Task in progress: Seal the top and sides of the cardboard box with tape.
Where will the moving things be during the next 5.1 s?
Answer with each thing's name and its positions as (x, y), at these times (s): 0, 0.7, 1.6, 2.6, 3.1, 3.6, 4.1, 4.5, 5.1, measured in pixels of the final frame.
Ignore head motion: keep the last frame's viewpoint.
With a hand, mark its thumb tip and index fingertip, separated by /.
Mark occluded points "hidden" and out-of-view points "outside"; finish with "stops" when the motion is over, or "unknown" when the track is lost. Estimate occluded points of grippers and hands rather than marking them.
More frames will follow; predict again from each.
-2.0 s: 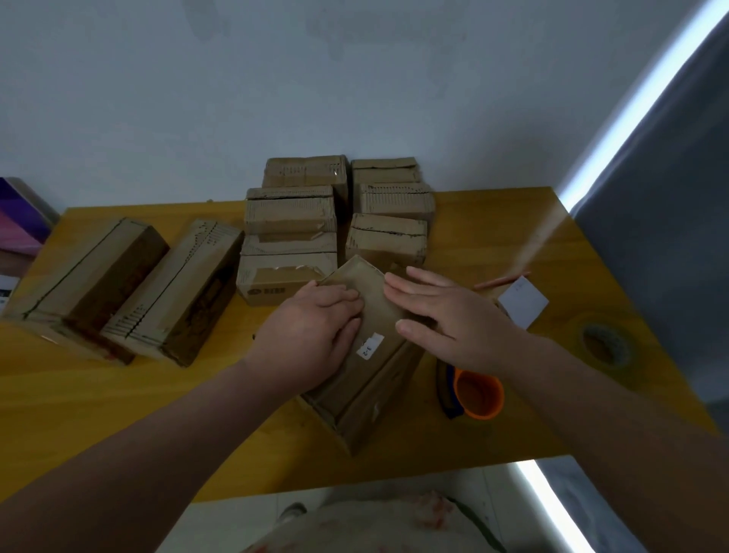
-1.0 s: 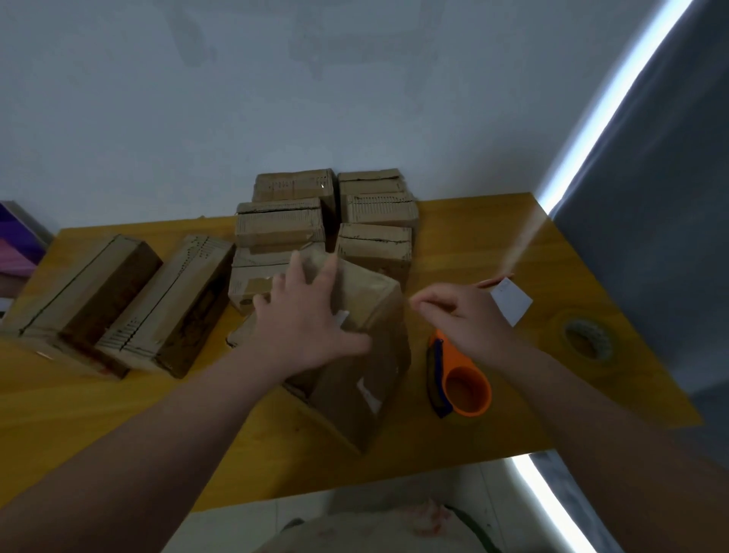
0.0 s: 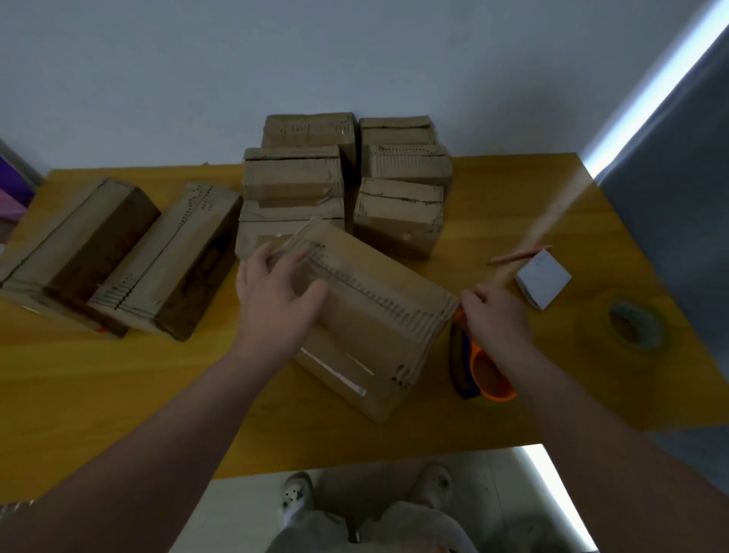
large cardboard box with torn white label: (359, 317) (374, 352) (396, 439) (407, 510) stops
orange and blue tape dispenser: (480, 363) (482, 386) (561, 477) (487, 473) (485, 455) (484, 444) (494, 506) (485, 528) (525, 514)
left hand: (326, 272)/(306, 241) (351, 299)/(326, 258) (376, 378)/(394, 336) (401, 393)/(410, 373) (398, 395)/(413, 398) (376, 350)/(385, 360) (350, 333)/(358, 343) (323, 355)/(327, 359) (301, 359)/(309, 370)
right hand: (465, 291)/(462, 312) (461, 321)/(481, 340) (607, 386)/(558, 368) (484, 418)/(491, 340) (487, 405)/(491, 328) (484, 388)/(489, 329) (486, 439)/(487, 350) (490, 474)/(472, 371) (515, 463)/(519, 390)

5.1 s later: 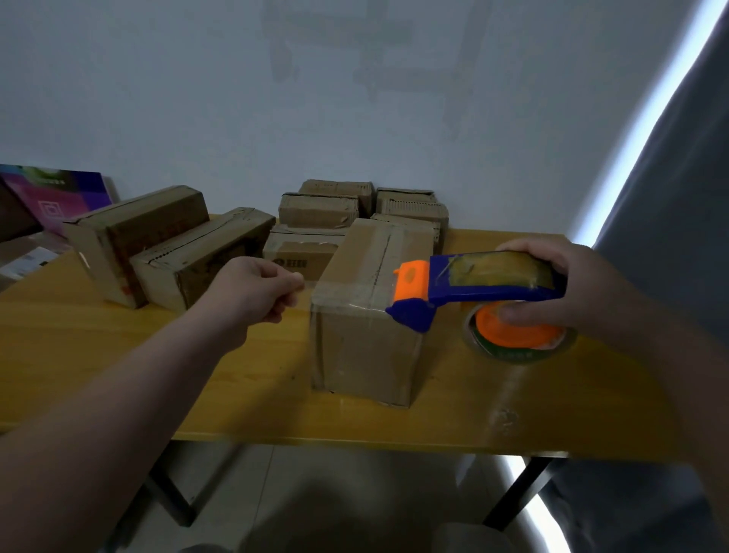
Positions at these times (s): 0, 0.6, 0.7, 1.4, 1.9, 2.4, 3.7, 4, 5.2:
large cardboard box with torn white label: (369, 314) (369, 314) (369, 314) (350, 321) (357, 317) (365, 319) (360, 321) (363, 324) (345, 316)
orange and blue tape dispenser: (481, 296) (481, 317) (479, 318) (417, 320) (487, 321) (475, 347) (473, 354) (479, 370) (479, 370)
left hand: (298, 275)/(303, 289) (314, 289)/(310, 274) (314, 303)/(307, 288) (342, 330)/(361, 263) (348, 345)/(354, 263) (344, 337)/(360, 266) (355, 316)/(372, 270) (360, 315)/(372, 298) (375, 317)/(385, 302)
right hand: (486, 324)/(485, 258) (497, 347)/(487, 282) (496, 349)/(486, 283) (430, 348)/(430, 289) (485, 331)/(479, 271) (470, 348)/(461, 296) (463, 375)/(457, 331) (430, 313)/(420, 290) (390, 308)/(395, 313)

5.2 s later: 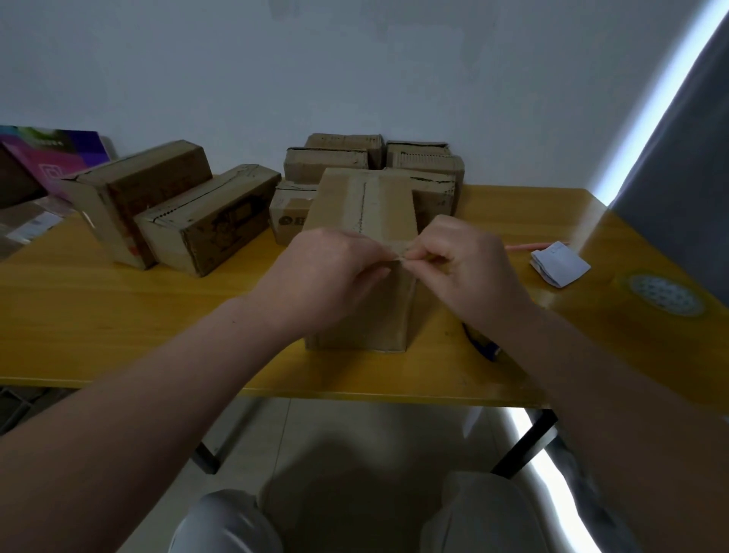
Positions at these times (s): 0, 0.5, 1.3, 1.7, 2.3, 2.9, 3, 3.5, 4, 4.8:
large cardboard box with torn white label: (360, 260) (368, 262) (362, 260) (363, 262) (370, 260) (371, 261) (371, 260) (374, 261) (376, 261) (369, 264)
left hand: (389, 267)/(400, 252) (312, 247)/(344, 237) (330, 278)/(346, 236) (328, 263)/(341, 239) (365, 245)/(358, 246) (378, 271)/(357, 241) (401, 249)/(361, 235) (397, 275)/(357, 245) (436, 261)/(390, 229) (339, 273)/(357, 223)
right hand: (405, 260)/(410, 265) (379, 273)/(386, 237) (356, 245)/(358, 255) (353, 255)/(359, 255) (403, 234)/(400, 235) (411, 234)/(407, 233) (414, 227)/(407, 234) (434, 239)/(421, 227) (441, 245)/(419, 229) (417, 247)/(415, 238)

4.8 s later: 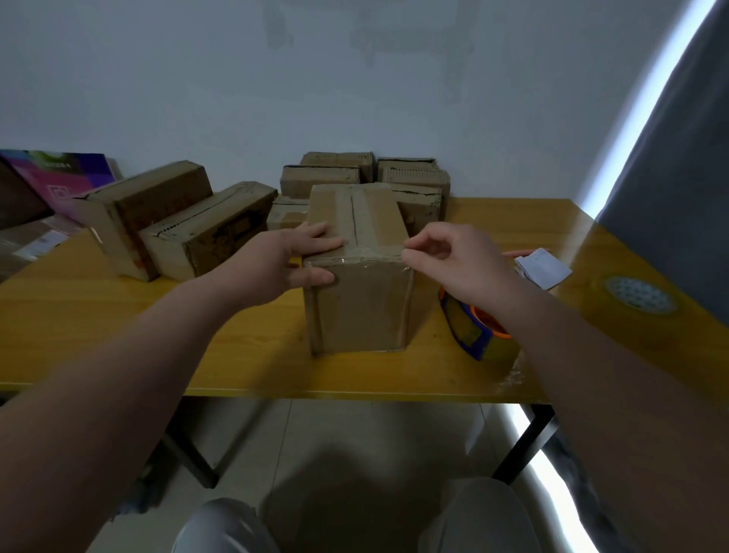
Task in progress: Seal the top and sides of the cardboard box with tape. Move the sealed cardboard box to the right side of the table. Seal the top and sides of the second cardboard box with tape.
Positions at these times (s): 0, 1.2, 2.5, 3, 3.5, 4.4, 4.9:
large cardboard box with torn white label: (358, 269) (481, 148) (571, 186) stops
orange and blue tape dispenser: (476, 322) (476, 322) (476, 322) (468, 313) (472, 260) (399, 250) (406, 253)
small cardboard box: (418, 208) (418, 208) (404, 217) (390, 259) (377, 312) (374, 321) (366, 318)
left hand: (330, 278)/(346, 232) (405, 144)/(404, 153) (427, 235)/(434, 191) (428, 267)/(423, 207) (378, 328)/(369, 259) (379, 327)/(377, 266) (315, 234)/(343, 262)
right hand: (401, 253)/(400, 245) (497, 112)/(550, 105) (494, 183)/(505, 168) (450, 317)/(492, 311) (493, 253)/(491, 269) (407, 265)/(414, 220) (422, 273)/(424, 222)

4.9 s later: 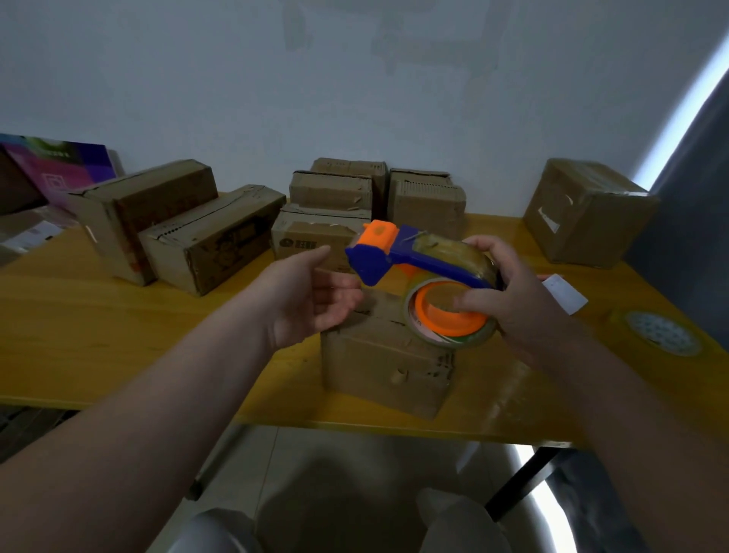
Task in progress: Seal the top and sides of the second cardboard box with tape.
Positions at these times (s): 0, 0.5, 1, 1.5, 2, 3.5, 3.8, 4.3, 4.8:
orange and blue tape dispenser: (427, 279) (420, 283) (427, 288) (481, 294) (483, 317) (468, 325) (514, 337) (494, 346) (492, 348)
left hand: (331, 253)/(359, 285) (338, 270)/(344, 275) (339, 274)/(346, 280) (316, 271)/(312, 278) (327, 290)/(322, 299) (409, 348)/(417, 299) (411, 348)/(411, 298) (389, 339)/(368, 278) (449, 364)/(417, 294)
right hand: (449, 306)/(454, 251) (443, 304)/(443, 245) (440, 305)/(442, 243) (493, 308)/(491, 244) (499, 343)/(496, 278) (495, 354)/(492, 289) (532, 363)/(527, 292) (521, 380)/(523, 312) (519, 381)/(523, 314)

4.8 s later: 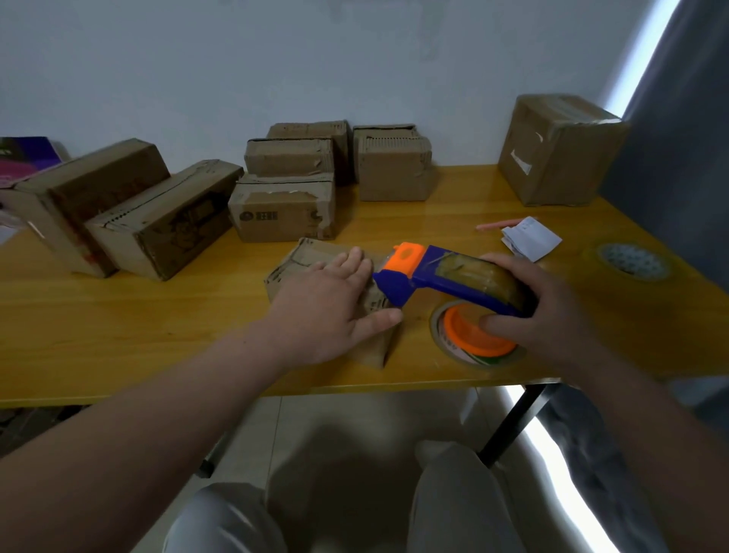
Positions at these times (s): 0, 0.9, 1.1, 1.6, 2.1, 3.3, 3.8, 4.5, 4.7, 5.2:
orange and blue tape dispenser: (458, 296) (490, 315) (479, 315) (452, 303) (463, 307) (467, 238) (451, 231) (391, 248) (387, 249) (447, 267)
small cardboard box: (330, 299) (343, 297) (342, 297) (338, 297) (337, 300) (338, 275) (321, 283) stops
left hand: (402, 315)/(374, 250) (377, 307)/(378, 254) (372, 310)/(384, 257) (372, 311)/(384, 259) (372, 309)/(382, 257) (328, 282)/(373, 247) (351, 164)/(366, 213) (314, 225)/(315, 233) (300, 236)/(304, 242) (276, 255)/(270, 265)
right hand: (476, 323)/(475, 255) (500, 348)/(493, 272) (492, 335)/(474, 270) (461, 305)/(453, 259) (462, 291)/(445, 261) (468, 276)/(457, 261) (437, 272)/(456, 241) (409, 270)/(399, 179) (418, 275)/(382, 191) (480, 285)/(437, 225)

